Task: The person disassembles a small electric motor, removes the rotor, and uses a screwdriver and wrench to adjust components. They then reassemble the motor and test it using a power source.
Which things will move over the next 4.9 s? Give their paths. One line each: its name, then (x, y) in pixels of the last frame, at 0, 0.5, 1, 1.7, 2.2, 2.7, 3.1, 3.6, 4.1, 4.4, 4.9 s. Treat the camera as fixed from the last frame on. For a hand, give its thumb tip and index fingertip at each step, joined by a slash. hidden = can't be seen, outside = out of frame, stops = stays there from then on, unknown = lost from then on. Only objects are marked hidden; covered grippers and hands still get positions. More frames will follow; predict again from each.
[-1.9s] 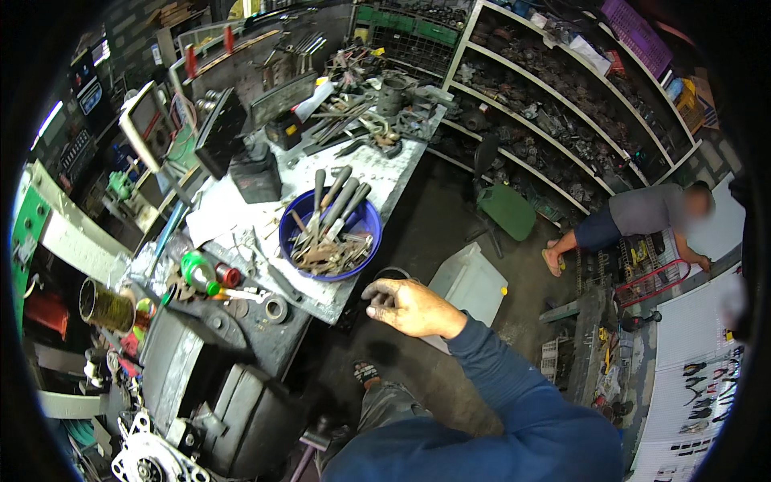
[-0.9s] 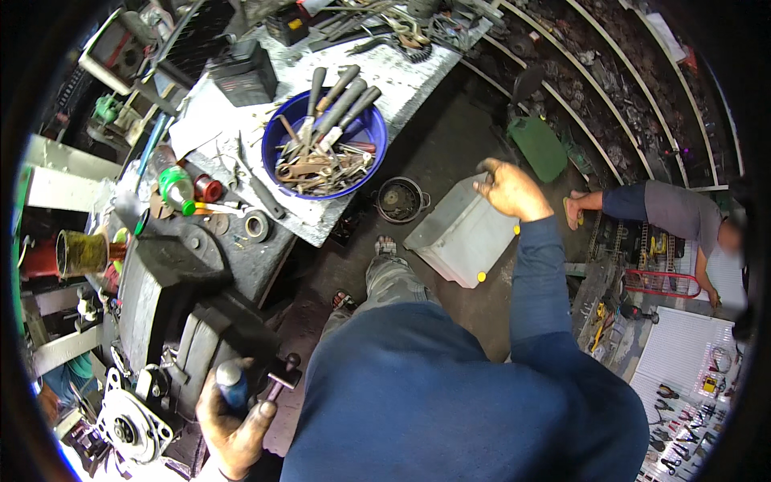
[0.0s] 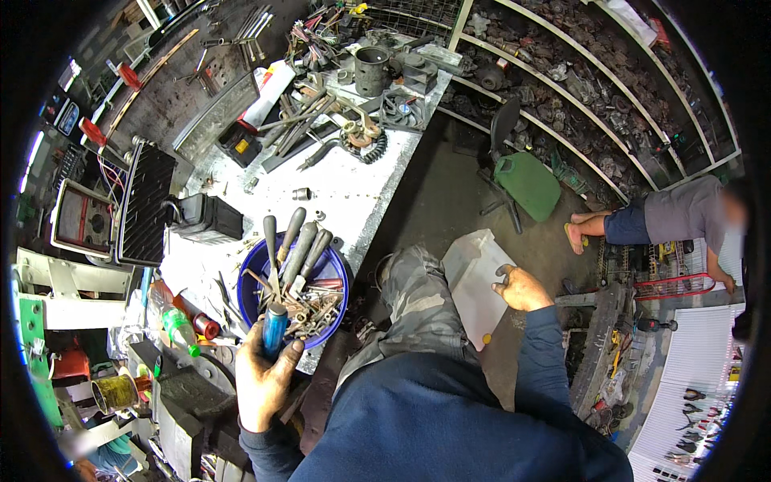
blue-handled screwdriver: (273, 331) (256, 285) (304, 212) (311, 303) outside outside outside outside outside outside outside
ball-peen hammer: (436, 65) (436, 65) (412, 60) (400, 21) (326, 191) (273, 345) (276, 347) (348, 418) (361, 424) (346, 433) outside
left hand: (301, 343)/(284, 320) (284, 287)/(263, 276) (327, 204)/(303, 214) (333, 286)/(300, 309) (295, 481)/outside outside outside outside outside outside outside
right hand: (493, 288)/(499, 275) (472, 141)/(475, 135) (410, 55)/(401, 50) (404, 23)/(398, 15) (333, 211)/(340, 211) (278, 380)/(278, 357) (281, 380)/(285, 370) (327, 443)/(331, 432) (341, 452)/(342, 422) (334, 467)/(333, 426) outside

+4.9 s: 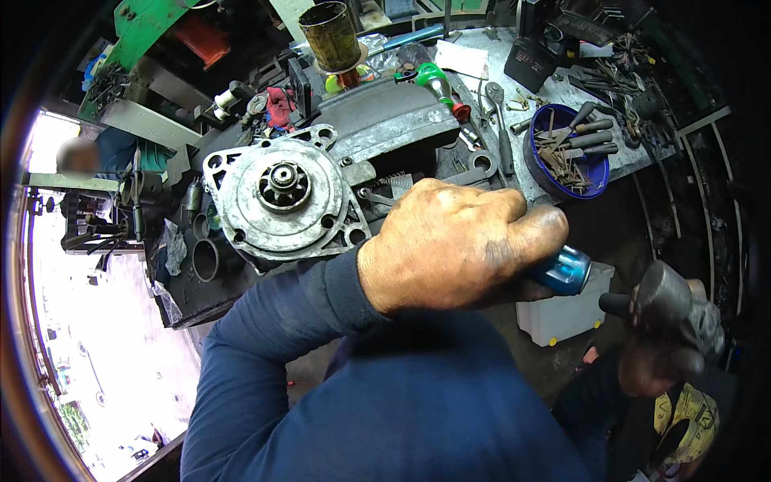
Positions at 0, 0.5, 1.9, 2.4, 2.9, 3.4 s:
blue-handled screwdriver: (555, 269) (551, 282) (535, 296) (535, 285) (567, 324) (370, 20)
ball-peen hammer: (663, 308) (667, 356) (631, 354) (657, 362) (652, 332) (606, 256)
left hand: (528, 276)/(535, 237) (524, 289)/(532, 246) (510, 290)/(521, 259) (501, 295)/(509, 250) (533, 312)/(555, 257) outside
right hand: (678, 391)/(686, 308) (675, 425)/(681, 357) (623, 402)/(620, 341) (653, 418)/(654, 366) (660, 386)/(653, 317) (607, 272)/(600, 246)

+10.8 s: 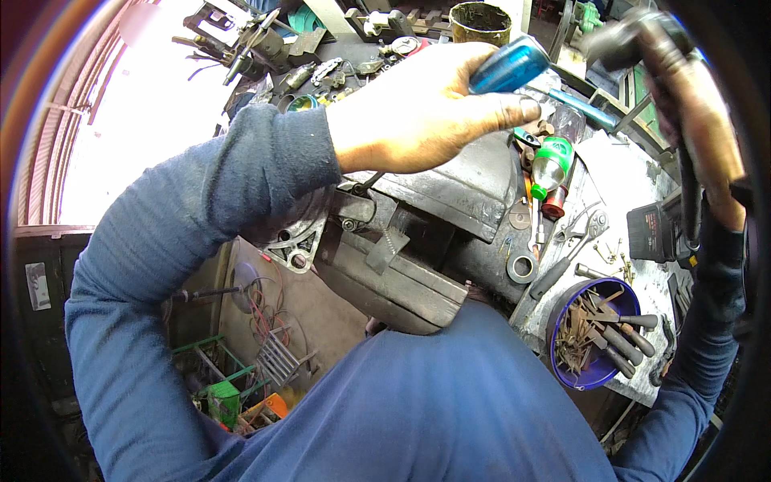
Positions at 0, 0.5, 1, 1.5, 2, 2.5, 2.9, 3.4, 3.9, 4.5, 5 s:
blue-handled screwdriver: (488, 77) (494, 79) (572, 186) (571, 204) (509, 326) hidden hidden hidden hidden hidden hidden
ball-peen hammer: hidden (697, 114) (601, 207) (589, 192) (587, 181) hidden hidden hidden hidden hidden hidden
starter motor: (293, 235) (293, 235) (293, 235) (293, 235) (293, 235) (293, 235) (308, 175) (342, 197) (325, 178) (317, 175) (328, 179)
steel vise handle bar: hidden hidden hidden hidden (331, 282) (331, 282) (369, 291) (363, 295) (369, 292) (410, 292) (478, 380)
left hand: (534, 123)/(522, 99) (534, 120)/(510, 111) (604, 171)/(598, 167) (596, 184)/(579, 166) (260, 433)/(237, 389) (273, 231)/(249, 151) (297, 204)/(324, 120) (294, 213)/(340, 145) (295, 205)/(340, 136) (298, 199)/(341, 129) (302, 204)/(348, 139)

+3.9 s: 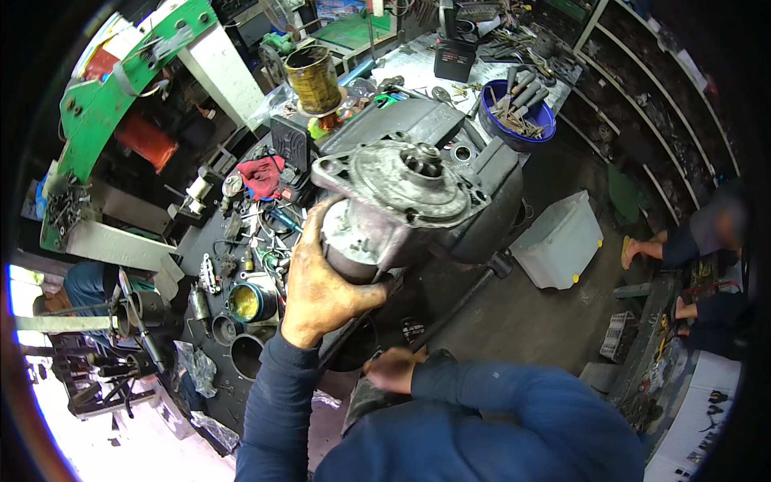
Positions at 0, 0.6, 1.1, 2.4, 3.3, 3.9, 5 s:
starter motor: (388, 202) (385, 201) (388, 203) outside (470, 471) (471, 464) (469, 472)
steel vise handle bar: (452, 315) (452, 291) (547, 200) hidden hidden hidden hidden
left hand: (383, 280)/(338, 199) (377, 277)/(332, 196) (382, 278)/(340, 203) outside/(355, 472) (542, 344)/(540, 340) (493, 431)/(496, 422) (475, 461)/(480, 465)
right hand: (380, 376)/(381, 372) (412, 311)/(412, 310) (606, 170)/(584, 155) (351, 469)/(328, 467) (463, 465)/(464, 465) (470, 461)/(472, 459) (383, 422)/(378, 421)

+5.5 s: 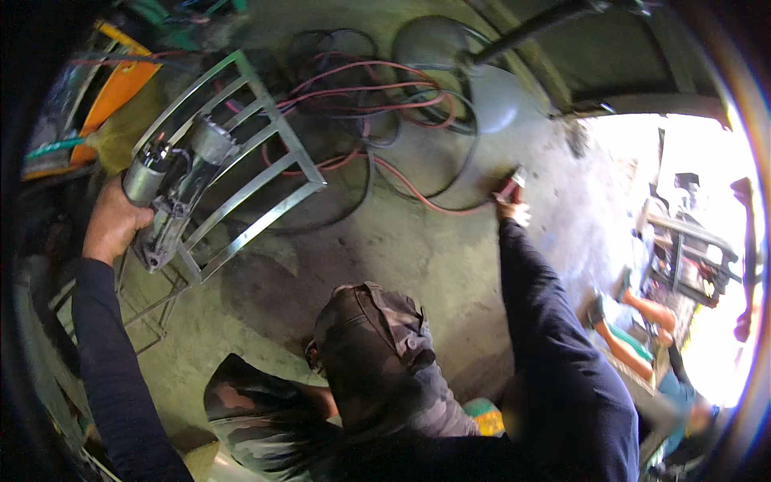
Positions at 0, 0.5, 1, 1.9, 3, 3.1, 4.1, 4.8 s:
red jumper cable clamp: (512, 187) (506, 175) (203, 272) (200, 284) stops
black jumper cable clamp: (194, 227) (194, 227) (194, 227) (194, 227) (288, 190) (298, 195) (257, 265) (230, 149)
left hand: (145, 215)/(139, 182) (154, 212)/(137, 185) (163, 201)/(146, 177) (169, 192)/(152, 176) (168, 199)/(150, 178) (168, 198)/(150, 177) (167, 193)/(152, 176) (172, 187)/(155, 174)
right hand: (491, 194)/(528, 207) (493, 183)/(496, 179) (250, 277)/(234, 222) (265, 338)/(264, 323) (332, 237)/(339, 231) (338, 244)/(344, 236) (284, 251)/(264, 240) (250, 176)/(236, 156)

